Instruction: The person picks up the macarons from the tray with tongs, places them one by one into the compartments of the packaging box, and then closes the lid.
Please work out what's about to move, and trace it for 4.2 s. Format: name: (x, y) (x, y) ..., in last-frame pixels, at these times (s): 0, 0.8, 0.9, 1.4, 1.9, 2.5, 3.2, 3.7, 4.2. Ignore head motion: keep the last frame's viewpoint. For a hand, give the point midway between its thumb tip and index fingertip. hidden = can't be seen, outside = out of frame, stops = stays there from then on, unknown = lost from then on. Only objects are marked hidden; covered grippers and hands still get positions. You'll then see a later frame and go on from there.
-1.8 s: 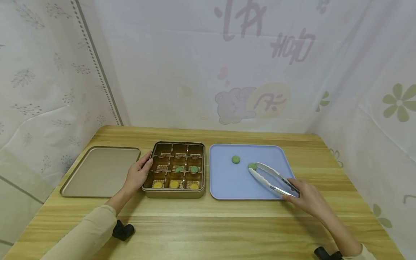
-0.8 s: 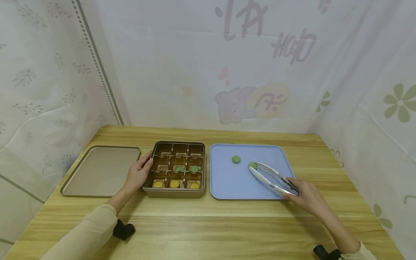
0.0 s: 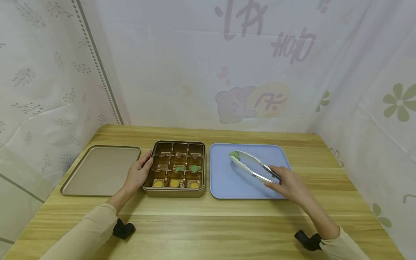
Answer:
metal tongs with white tips: (259, 170) (227, 156) (224, 156) (220, 157) (220, 156) (220, 157) (244, 165) (259, 171) (260, 172)
green macaron: (234, 155) (202, 143) (200, 144) (196, 147) (196, 148) (196, 155) stops
right hand: (261, 178) (229, 164) (227, 163) (222, 163) (222, 162) (223, 164) (245, 170) (261, 176) (262, 179)

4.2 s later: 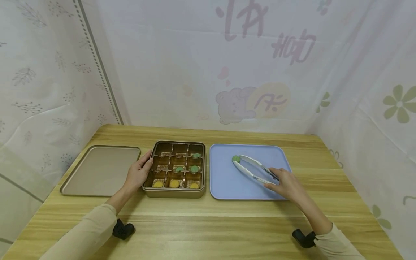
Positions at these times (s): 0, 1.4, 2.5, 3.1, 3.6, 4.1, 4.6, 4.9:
metal tongs with white tips: (260, 173) (260, 172) (250, 164) (224, 156) (208, 156) (204, 156) stops
green macaron: (237, 159) (237, 159) (227, 151) (199, 144) (183, 147) (180, 149) stops
right hand: (263, 179) (262, 179) (253, 172) (227, 163) (211, 162) (206, 164) stops

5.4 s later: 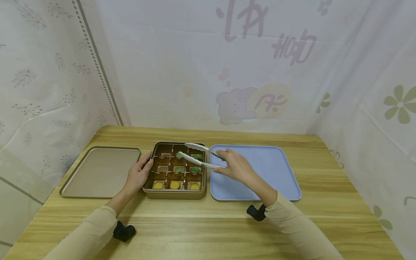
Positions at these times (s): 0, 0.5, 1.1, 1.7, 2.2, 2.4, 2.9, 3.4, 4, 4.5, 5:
metal tongs with white tips: (207, 157) (249, 155) (301, 164) (319, 171) (320, 172) (321, 173) (323, 177) (324, 179) stops
right hand: (210, 164) (248, 163) (299, 172) (315, 178) (318, 184) (319, 184) (319, 185) (320, 185) (274, 172) (179, 210) (135, 211)

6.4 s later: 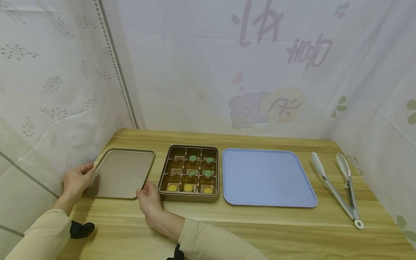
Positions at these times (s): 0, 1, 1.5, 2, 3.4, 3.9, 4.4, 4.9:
square gold tin lid: (120, 173) (113, 183) (106, 183) (128, 167) (189, 156) (192, 160) (191, 162) (190, 164)
right hand: (134, 187) (127, 193) (126, 196) (155, 180) (218, 154) (217, 156) (213, 159) (210, 159)

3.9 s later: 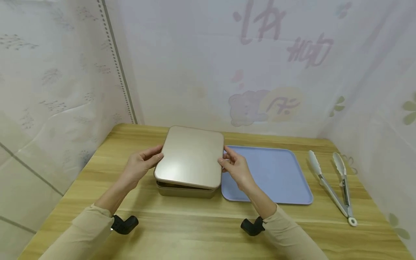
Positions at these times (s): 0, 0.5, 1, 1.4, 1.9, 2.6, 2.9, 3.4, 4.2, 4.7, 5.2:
left hand: (156, 150) (158, 156) (158, 159) (157, 161) stops
right hand: (216, 153) (212, 155) (209, 156) (208, 157) (207, 157) (207, 157) (206, 157) (208, 158) (209, 161) stops

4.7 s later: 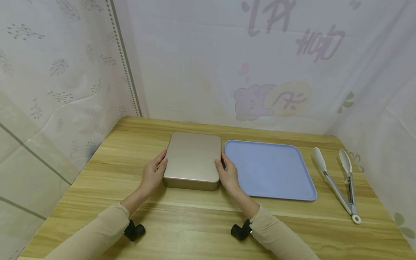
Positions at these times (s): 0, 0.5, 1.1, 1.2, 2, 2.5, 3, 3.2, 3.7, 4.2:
left hand: (160, 155) (160, 155) (160, 156) (160, 156) (162, 141) stops
right hand: (213, 156) (214, 156) (215, 156) (215, 156) (218, 145) (211, 146) (212, 145) (212, 144) (214, 143) unknown

